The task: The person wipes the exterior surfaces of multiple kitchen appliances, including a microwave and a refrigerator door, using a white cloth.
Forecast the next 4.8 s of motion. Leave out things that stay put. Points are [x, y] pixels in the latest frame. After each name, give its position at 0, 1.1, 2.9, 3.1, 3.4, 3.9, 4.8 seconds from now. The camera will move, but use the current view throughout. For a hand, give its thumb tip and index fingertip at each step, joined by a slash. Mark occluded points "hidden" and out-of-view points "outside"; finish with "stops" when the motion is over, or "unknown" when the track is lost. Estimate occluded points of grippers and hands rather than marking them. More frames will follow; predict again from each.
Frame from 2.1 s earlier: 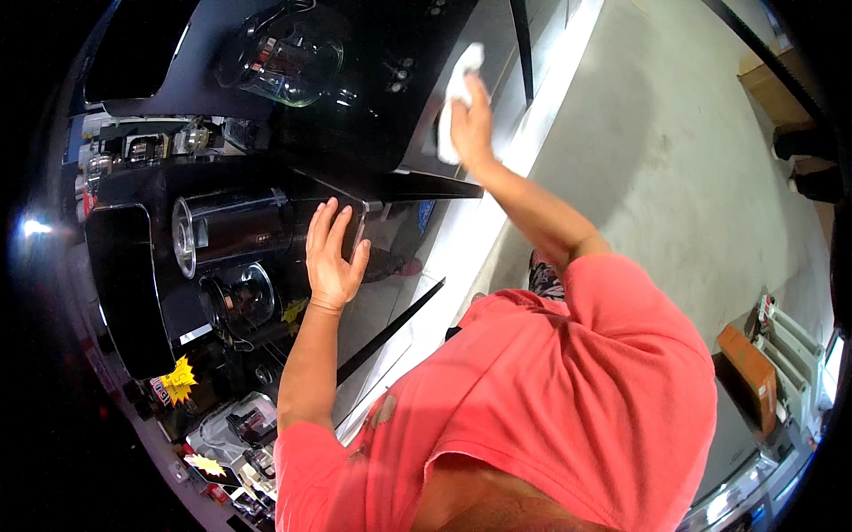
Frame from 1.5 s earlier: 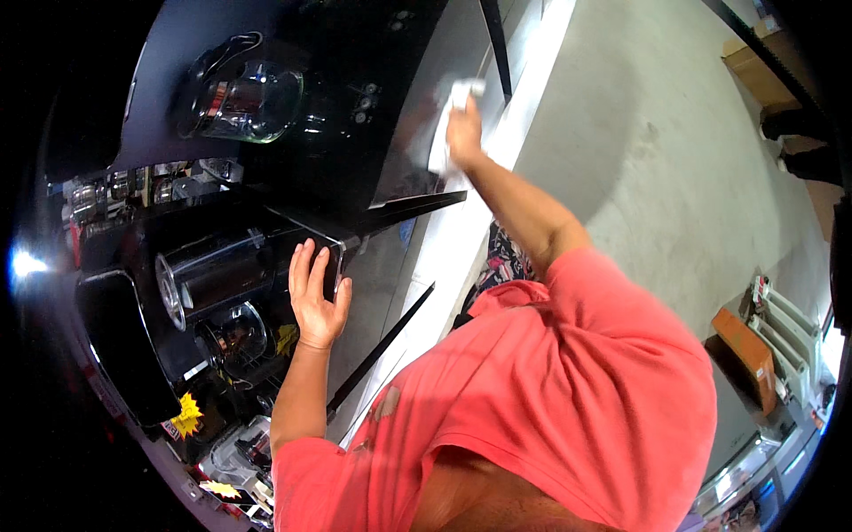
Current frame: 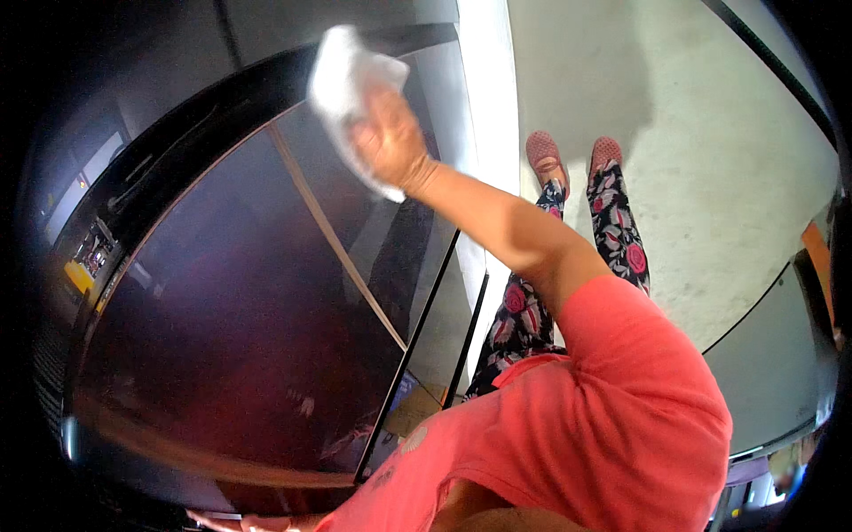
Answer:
white cleaning cloth: [349, 96] [276, 362] [486, 207] [512, 311] [549, 394] [544, 405] [397, 313]
left hand: [241, 497]/[172, 465] [212, 499]/[151, 472] [207, 389]/[155, 370] [200, 398]/[146, 373] [188, 449]/[144, 429] [349, 438]/[325, 434] [334, 436]/[315, 431]
right hand: [345, 130]/[351, 85] [312, 450]/[286, 446] [491, 187]/[473, 184] [490, 314]/[478, 278] [513, 392]/[511, 384] [546, 421]/[524, 383] [394, 333]/[393, 309]

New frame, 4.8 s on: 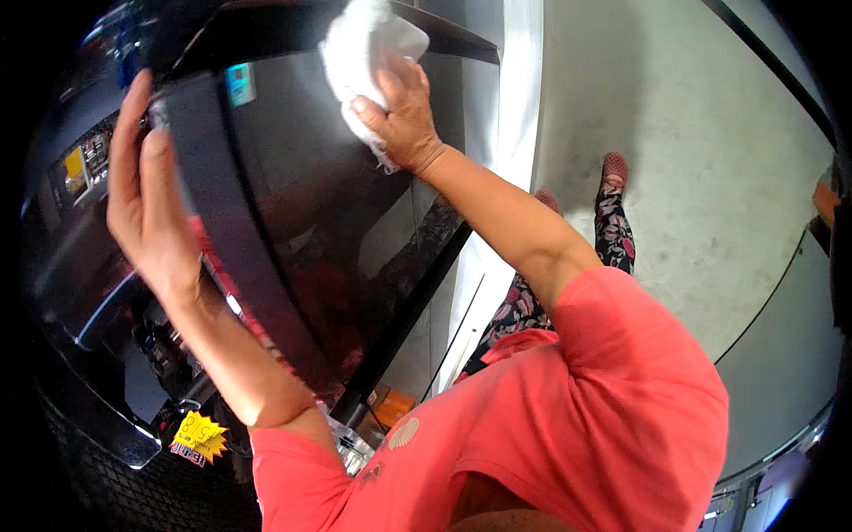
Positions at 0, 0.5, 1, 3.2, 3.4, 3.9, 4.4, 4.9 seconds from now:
white cleaning cloth: [366, 66] [468, 86] [489, 93] [483, 190] [489, 177] [389, 334] [490, 262] [602, 44]
left hand: [154, 129]/[142, 86] [96, 212]/[87, 166] [73, 201]/[51, 170] [78, 207]/[68, 188] [90, 194]/[79, 175] [136, 186]/[124, 174] [207, 182]/[180, 151] [217, 171]/[194, 137]
right hand: [351, 112]/[362, 64] [461, 88]/[469, 76] [482, 96]/[487, 89] [476, 194]/[481, 185] [484, 186]/[487, 178] [390, 344]/[373, 321] [510, 249]/[486, 231] outside

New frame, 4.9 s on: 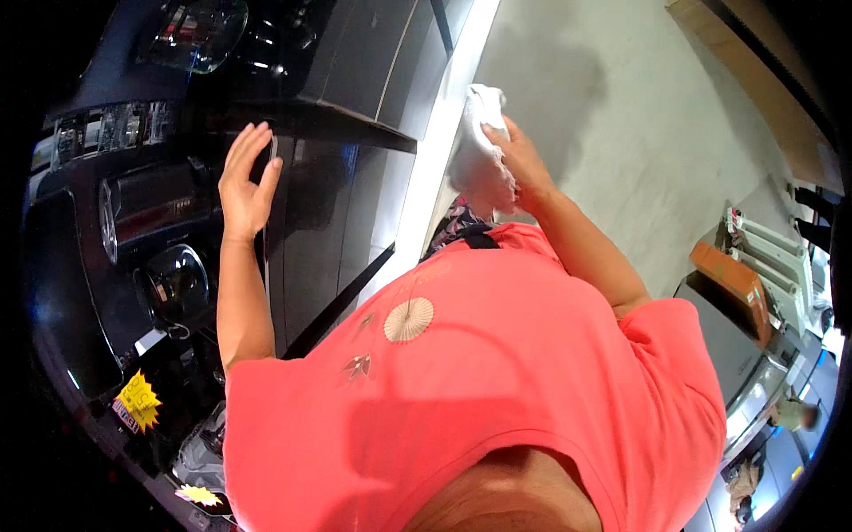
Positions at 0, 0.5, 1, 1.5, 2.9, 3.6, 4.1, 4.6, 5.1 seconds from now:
white cleaning cloth: [483, 149] [514, 56] outside outside outside outside outside outside hidden
left hand: [273, 160]/[269, 133] [309, 125]/[293, 103] outside outside outside outside outside outside unknown
right hand: [484, 126]/[480, 119] [526, 33]/[512, 34] outside outside outside outside outside outside unknown

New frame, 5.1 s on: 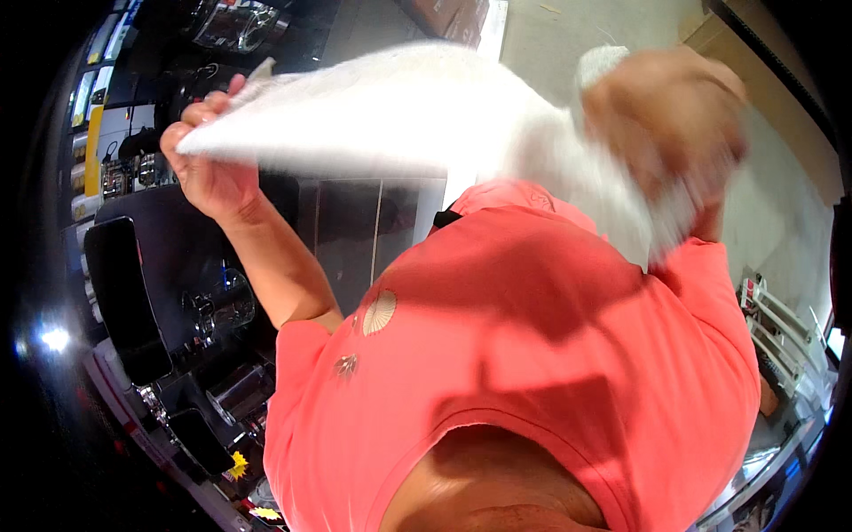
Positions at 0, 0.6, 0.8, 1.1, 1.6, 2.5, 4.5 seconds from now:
white cleaning cloth: [426, 117] [398, 107] [396, 111] [449, 109] [485, 63] [426, 103] [427, 96]
left hand: [204, 138]/[197, 120] [360, 53]/[373, 43] [393, 54]/[419, 36] [430, 38]/[469, 17] [436, 79]/[447, 51] [389, 96]/[375, 55] [306, 73]/[306, 57]
right hand: [647, 86]/[641, 64] [419, 192]/[401, 185] [415, 203]/[393, 205] [440, 46]/[426, 19] [488, 31]/[494, 24] [465, 110]/[452, 85] [420, 88]/[415, 91]

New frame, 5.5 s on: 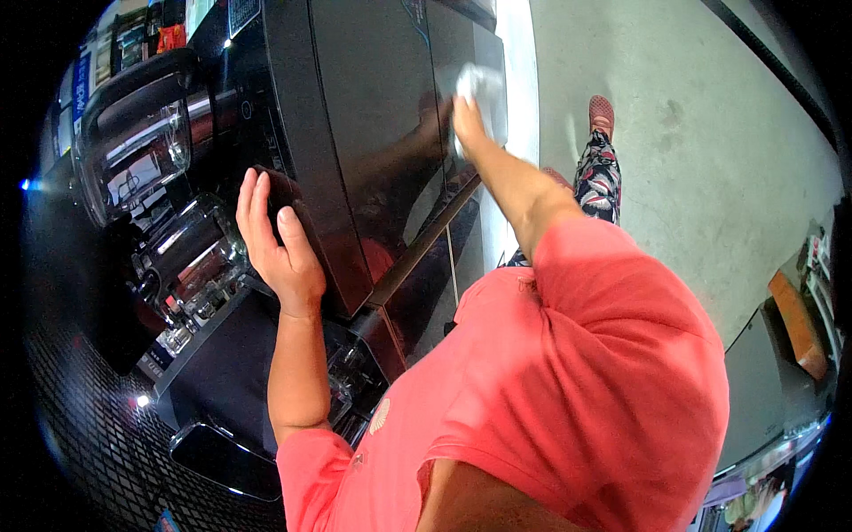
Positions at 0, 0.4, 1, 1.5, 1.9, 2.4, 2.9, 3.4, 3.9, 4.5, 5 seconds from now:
white cleaning cloth: [482, 104] [471, 50] [384, 61] [238, 28] [247, 76] [257, 108] [299, 235] [300, 236] [328, 304] [325, 319] [359, 389]
left hand: [282, 208]/[263, 172] [288, 209]/[268, 178] [300, 203]/[278, 174] [291, 208]/[255, 195] [286, 208]/[286, 224] [262, 237]/[267, 244] [296, 342]/[306, 328] [296, 331]/[309, 317] [380, 385]/[383, 380] [374, 391]/[381, 387] [383, 424]/[379, 418]
right hand: [457, 98]/[459, 97] [461, 48]/[457, 53] [408, 23]/[372, 30] [262, 70]/[255, 56] [246, 166]/[243, 150] [262, 176]/[258, 165] [317, 298]/[307, 287] [330, 280]/[312, 270] [377, 336]/[362, 336] [339, 358]/[332, 349] [405, 389]/[407, 384]

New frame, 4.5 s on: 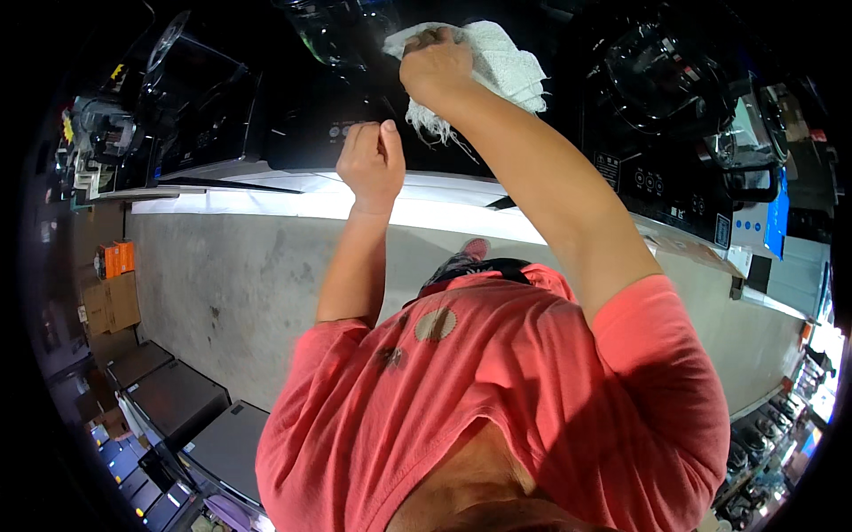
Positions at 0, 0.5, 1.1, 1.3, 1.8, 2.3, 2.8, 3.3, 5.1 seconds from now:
white cleaning cloth: [473, 73] [419, 118] [310, 123] [306, 99] [289, 65] [374, 142] [430, 69] [424, 47] [683, 237]
left hand: [386, 124]/[386, 132] [379, 157]/[378, 146] [299, 136]/[295, 110] [287, 104]/[285, 75] [289, 61]/[297, 48] [367, 181]/[385, 149] [451, 37]/[422, 21] outside/[422, 4] [684, 189]/[685, 202]
right hand: [408, 67]/[410, 54] [400, 174]/[395, 170] [593, 142]/[588, 132] [586, 145]/[582, 136] [588, 140]/[586, 132] [583, 141]/[582, 133] [578, 141]/[577, 131] [577, 140]/[574, 131] [702, 293]/[686, 267]

